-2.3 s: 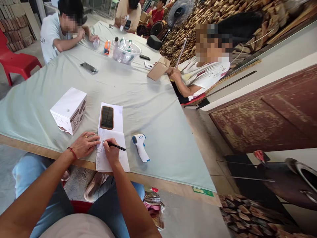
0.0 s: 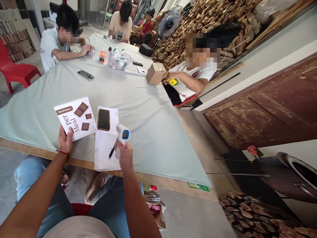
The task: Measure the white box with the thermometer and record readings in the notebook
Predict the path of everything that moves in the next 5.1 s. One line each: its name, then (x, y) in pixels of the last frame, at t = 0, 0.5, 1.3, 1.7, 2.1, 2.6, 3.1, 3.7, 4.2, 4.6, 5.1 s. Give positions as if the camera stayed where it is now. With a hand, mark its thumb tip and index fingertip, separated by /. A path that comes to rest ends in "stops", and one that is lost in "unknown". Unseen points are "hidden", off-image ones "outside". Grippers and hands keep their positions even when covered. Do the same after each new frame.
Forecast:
white printed box: (75, 119) (85, 123) (84, 122) (71, 117) stops
white and blue infrared thermometer: (122, 137) (92, 139) (96, 141) (112, 143) (137, 144) (137, 147) stops
left hand: (71, 130)/(68, 124) (76, 131)/(74, 123) (80, 134)/(67, 122) (76, 132)/(55, 123) (85, 139)/(85, 133) (92, 146)/(96, 144) (93, 147)/(98, 146) stops
right hand: (118, 142)/(116, 144) (90, 146)/(92, 150) (94, 148)/(93, 151) (109, 147)/(108, 144) (134, 146)/(138, 144) (119, 141)/(121, 139) (112, 143)/(113, 137) (104, 145)/(103, 146) stops

